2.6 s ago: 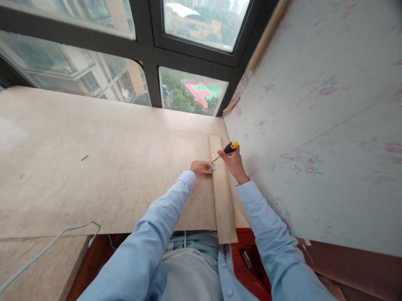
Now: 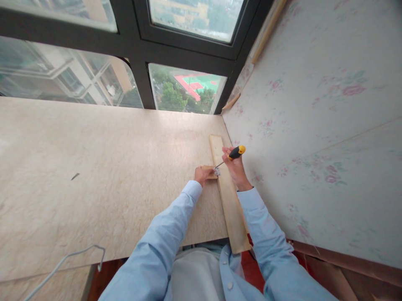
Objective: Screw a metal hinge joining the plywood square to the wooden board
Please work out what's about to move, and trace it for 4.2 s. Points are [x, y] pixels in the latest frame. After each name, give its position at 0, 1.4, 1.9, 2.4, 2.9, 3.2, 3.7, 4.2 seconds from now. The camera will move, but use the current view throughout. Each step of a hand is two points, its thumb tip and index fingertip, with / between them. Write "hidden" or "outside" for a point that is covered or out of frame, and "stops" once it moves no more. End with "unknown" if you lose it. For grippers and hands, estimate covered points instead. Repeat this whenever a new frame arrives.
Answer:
yellow and black screwdriver: [231, 156] [229, 156] [229, 156] [228, 155] [230, 158] [230, 156] [232, 155] [237, 169]
right hand: [224, 156]/[228, 149] [224, 159]/[230, 150] [224, 159]/[227, 151] [222, 158]/[226, 150] [224, 161]/[227, 150] [221, 158]/[226, 155] [225, 155]/[233, 153] [234, 168]/[237, 169]

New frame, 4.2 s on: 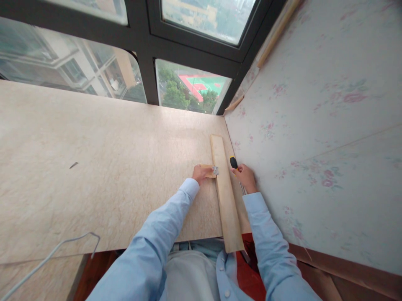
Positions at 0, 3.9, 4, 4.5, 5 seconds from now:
small dark screw: [74, 165] [213, 176] [220, 175] [225, 172] [222, 173]
right hand: [232, 169]/[236, 170] [213, 178]/[212, 175] [222, 176]/[221, 176] [227, 176]/[224, 172] [225, 174]/[226, 166]

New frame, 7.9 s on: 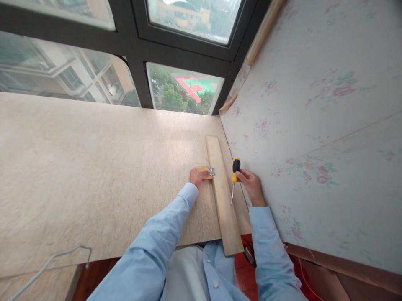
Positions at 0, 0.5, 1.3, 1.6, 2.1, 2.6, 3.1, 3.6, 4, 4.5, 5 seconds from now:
yellow and black screwdriver: [235, 175] [241, 174] [234, 168] [234, 168] [227, 167] [234, 164] [234, 167] [233, 165] [233, 165] [231, 164] [229, 163]
right hand: [237, 172]/[235, 170] [243, 175]/[241, 168] [231, 170]/[235, 164] [231, 171]/[235, 164] [222, 169]/[231, 162] [232, 164]/[239, 159] [230, 167]/[238, 161] [229, 166]/[237, 160] [229, 165]/[238, 160] [226, 165]/[235, 158] [225, 166]/[231, 154]

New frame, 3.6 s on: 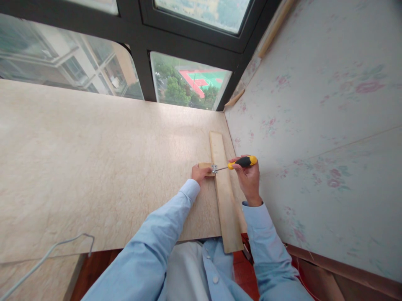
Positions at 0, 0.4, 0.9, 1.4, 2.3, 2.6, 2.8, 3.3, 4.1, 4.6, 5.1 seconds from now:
right hand: [234, 164]/[242, 159] [234, 163]/[243, 158] [231, 163]/[240, 156] [230, 164]/[236, 152] [226, 162]/[236, 155] [229, 163]/[233, 156] [226, 162]/[235, 158] [226, 164]/[234, 156] [229, 162]/[238, 149] [228, 162]/[239, 149] [226, 161]/[236, 151]

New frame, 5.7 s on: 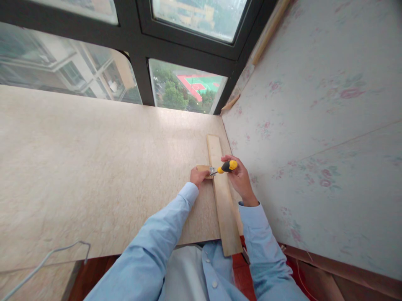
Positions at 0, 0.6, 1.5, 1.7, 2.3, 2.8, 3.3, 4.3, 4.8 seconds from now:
yellow and black screwdriver: [224, 168] [222, 166] [225, 161] [224, 160] [226, 162] [224, 162] [228, 156] [227, 159] [228, 161]
right hand: [225, 169]/[226, 157] [220, 174]/[222, 158] [218, 166]/[225, 160] [223, 165]/[227, 154] [223, 166]/[228, 153] [220, 166]/[224, 155] [223, 159]/[231, 155] [223, 161]/[227, 155] [219, 161]/[230, 155]

